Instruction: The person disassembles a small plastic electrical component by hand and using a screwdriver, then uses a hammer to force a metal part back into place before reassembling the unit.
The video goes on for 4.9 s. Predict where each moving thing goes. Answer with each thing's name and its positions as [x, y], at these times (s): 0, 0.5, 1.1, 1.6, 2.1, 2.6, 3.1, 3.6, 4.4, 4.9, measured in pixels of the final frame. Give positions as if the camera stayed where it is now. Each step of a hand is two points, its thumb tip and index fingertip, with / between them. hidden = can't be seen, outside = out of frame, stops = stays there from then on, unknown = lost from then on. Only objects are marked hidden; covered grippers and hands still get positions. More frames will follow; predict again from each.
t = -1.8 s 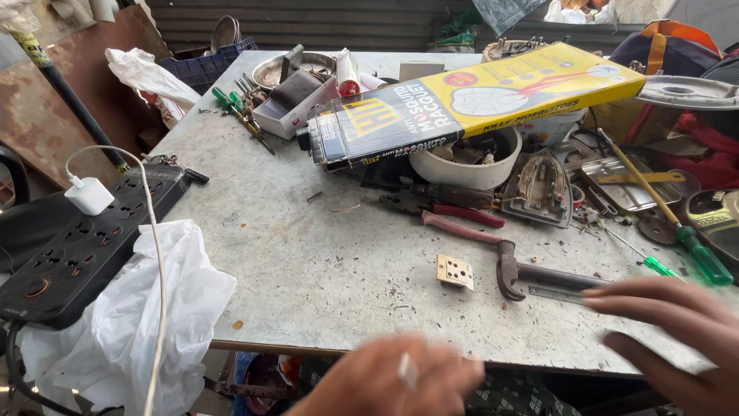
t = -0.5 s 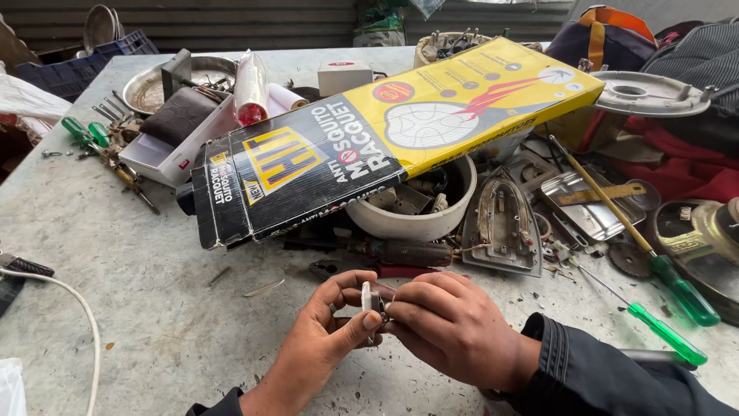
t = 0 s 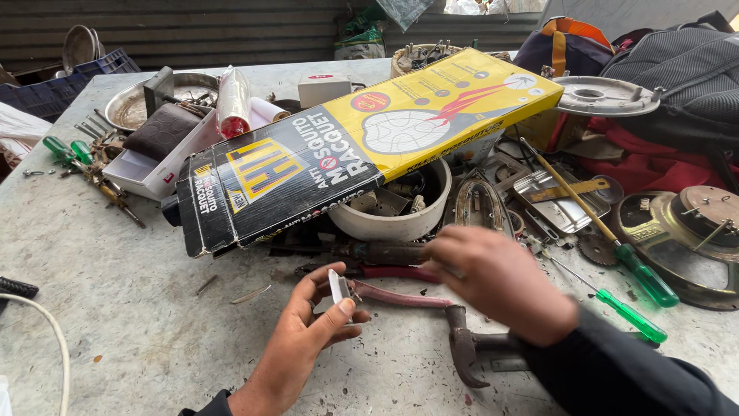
white plastic electrical socket: [342, 291] [330, 290] [323, 300] [331, 301] [338, 316] [339, 320] [339, 318] [350, 317] [341, 332] [340, 341]
small green-handled screwdriver: [615, 305] [563, 252] [411, 338] [423, 276] [386, 322] [410, 333] [411, 338] [421, 354] [428, 346] [391, 341]
small dark socket back cover: [350, 290] [335, 288] [323, 298] [332, 300] [340, 319] [340, 323] [340, 319] [348, 324] [342, 335] [341, 342]
left hand: [345, 301]/[342, 268] [341, 292]/[331, 266] [305, 275]/[327, 278] [312, 287]/[332, 272] [307, 291]/[367, 282] [308, 283]/[377, 294] [305, 286]/[373, 292] [333, 302]/[375, 289] [319, 293]/[377, 315] [316, 286]/[380, 328]
right hand: [425, 271]/[426, 258] [577, 266]/[580, 259] [406, 368]/[414, 334] [434, 295]/[425, 271] [420, 351]/[391, 302] [429, 361]/[391, 308] [430, 365]/[393, 315] [425, 369]/[394, 333] [435, 360]/[401, 330] [422, 367]/[398, 329]

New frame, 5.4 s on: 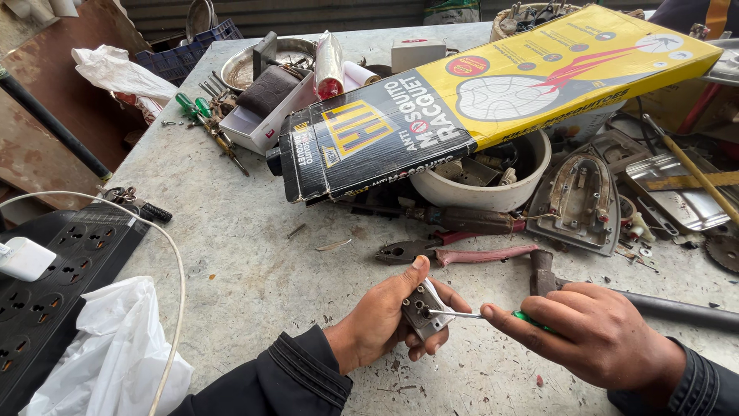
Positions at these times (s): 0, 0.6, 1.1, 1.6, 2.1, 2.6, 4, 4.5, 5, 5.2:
white plastic electrical socket: [426, 309] [415, 270] [426, 272] [429, 266] [425, 271] [425, 279] [405, 272] [415, 277] stops
small green-handled screwdriver: [515, 315] [481, 305] [498, 310] [493, 309] [522, 307] [497, 315] [487, 325] [475, 325] stops
small dark socket back cover: [423, 312] [411, 274] [423, 279] [426, 279] [428, 280] [430, 281] [407, 277] [417, 285] stops
left hand: [416, 253]/[462, 312] [391, 236]/[442, 259] [407, 254]/[448, 251] [421, 265]/[449, 248] [427, 272]/[447, 256] [446, 302]/[433, 225] [381, 231]/[432, 267] [403, 243]/[446, 276] [429, 266]/[441, 278] [433, 270]/[441, 283]
right hand: [533, 339]/[489, 306] [510, 330]/[488, 294] [499, 334]/[472, 287] [491, 330]/[465, 286] [512, 326]/[473, 285] [497, 325]/[468, 304] [494, 343]/[467, 314] [494, 328]/[459, 329] [492, 333]/[461, 333] [480, 348]/[460, 314]

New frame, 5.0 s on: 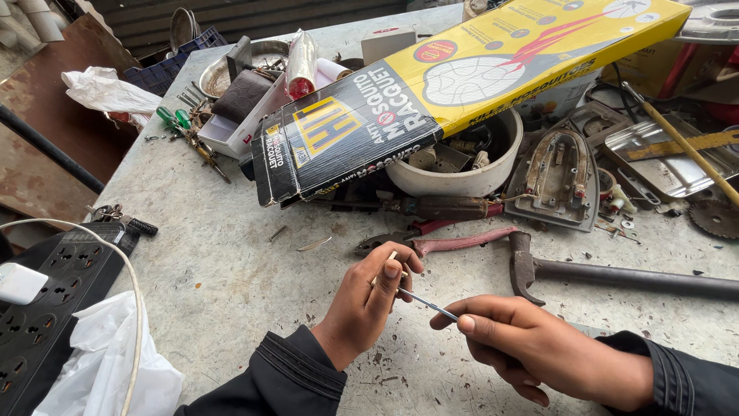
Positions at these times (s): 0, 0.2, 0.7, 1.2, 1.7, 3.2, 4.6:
white plastic electrical socket: [393, 269] [390, 270] [388, 277] [393, 275] [389, 271] [384, 265] [388, 253]
small green-handled screwdriver: [453, 317] [453, 317] [452, 324] [453, 318] [452, 315] [464, 284] [468, 273]
small dark socket back cover: [389, 281] [390, 282] [390, 283] [396, 280] hidden [388, 264] [393, 254]
left hand: [394, 261]/[416, 271] [400, 265]/[417, 276] [363, 239]/[419, 274] [375, 250]/[419, 269] [402, 267]/[413, 273] [390, 264]/[400, 265] [391, 260]/[389, 213]
right hand: [468, 322]/[441, 325] [457, 339]/[438, 306] [465, 327]/[435, 330] [461, 319]/[438, 328] [458, 326]/[438, 321] [469, 301]/[454, 273] [472, 291]/[455, 264]

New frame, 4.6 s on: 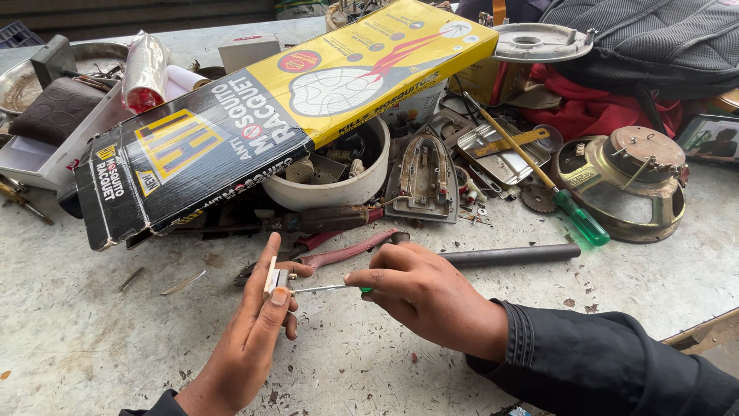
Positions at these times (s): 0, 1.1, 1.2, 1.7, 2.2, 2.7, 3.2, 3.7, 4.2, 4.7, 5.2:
white plastic electrical socket: [276, 281] [291, 277] [281, 275] [277, 281] [286, 276] [283, 272] [286, 274] [279, 278] [276, 270] [275, 273] [279, 281]
small green-handled screwdriver: [359, 287] [382, 264] [381, 267] [370, 302] [367, 305] [366, 302] [369, 304] [362, 302] [366, 291] [365, 287] [368, 295]
left hand: [278, 289]/[273, 237] [306, 306]/[293, 261] [269, 270]/[303, 252] [250, 268]/[301, 255] [273, 278]/[304, 255] [273, 280]/[297, 251] [287, 284]/[302, 251] [281, 288]/[292, 253] [276, 285]/[289, 249] [278, 288]/[287, 246] [279, 299]/[291, 255]
right hand: [365, 304]/[346, 280] [400, 272]/[372, 255] [391, 280]/[368, 259] [375, 319]/[349, 292] [369, 318]/[348, 296] [366, 315]/[348, 300] [368, 315]/[350, 300] [365, 315]/[341, 289] [366, 306]/[352, 284] [364, 302]/[356, 281] [367, 311]/[354, 288]

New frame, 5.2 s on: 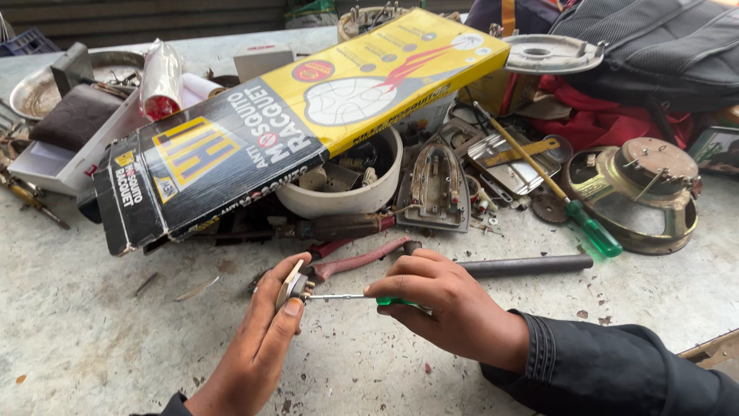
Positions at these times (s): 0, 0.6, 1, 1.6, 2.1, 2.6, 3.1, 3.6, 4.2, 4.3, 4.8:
white plastic electrical socket: [292, 284] [289, 290] [293, 286] [304, 285] [301, 285] [272, 271] [281, 282] [286, 281] [340, 318] [342, 319] [358, 327]
small green-handled screwdriver: [382, 299] [382, 298] [380, 296] [390, 299] [387, 301] [388, 304] [387, 297] [383, 308] [393, 313] stops
small dark socket back cover: [300, 285] [298, 288] [302, 286] [310, 285] [307, 284] [281, 268] [291, 306] stops
left hand: [292, 302]/[303, 258] [292, 299]/[297, 264] [298, 303]/[304, 261] [307, 299]/[314, 260] [307, 296]/[315, 256] [284, 281]/[285, 238] [292, 286]/[299, 271] [260, 267]/[305, 251] [321, 314]/[357, 294] [321, 313]/[358, 295] [342, 329]/[373, 310]
right hand: [381, 315]/[368, 292] [383, 317]/[367, 289] [380, 311]/[369, 289] [393, 316]/[379, 291] [397, 318]/[374, 290] [390, 321]/[375, 293] [396, 314]/[374, 284] [388, 327]/[369, 295] [379, 352]/[350, 322] [377, 356]/[355, 322] [383, 349]/[370, 330]

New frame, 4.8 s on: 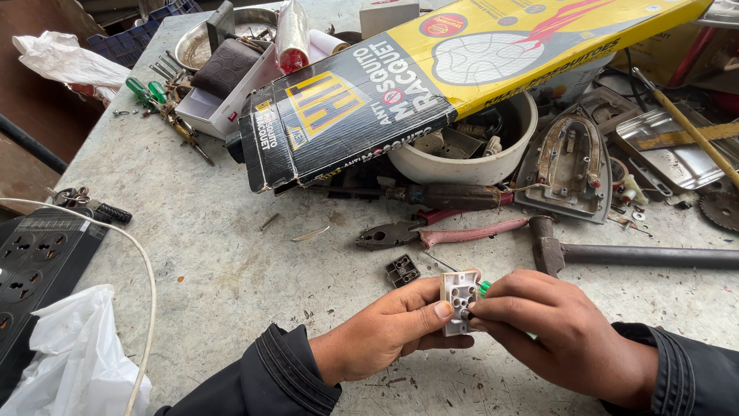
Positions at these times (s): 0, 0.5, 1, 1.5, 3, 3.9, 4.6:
white plastic electrical socket: [461, 303] [457, 298] [462, 296] [468, 288] [417, 276] stops
left hand: [446, 301]/[476, 289] [452, 317]/[468, 270] [464, 331]/[473, 272] [467, 323]/[476, 267] [430, 274]/[446, 252] [427, 273]/[442, 252] [430, 277]/[434, 245]
right hand: [486, 331]/[475, 309] [484, 326]/[472, 297] [490, 324]/[483, 303] [492, 320]/[486, 299] outside outside [646, 146]/[663, 128]

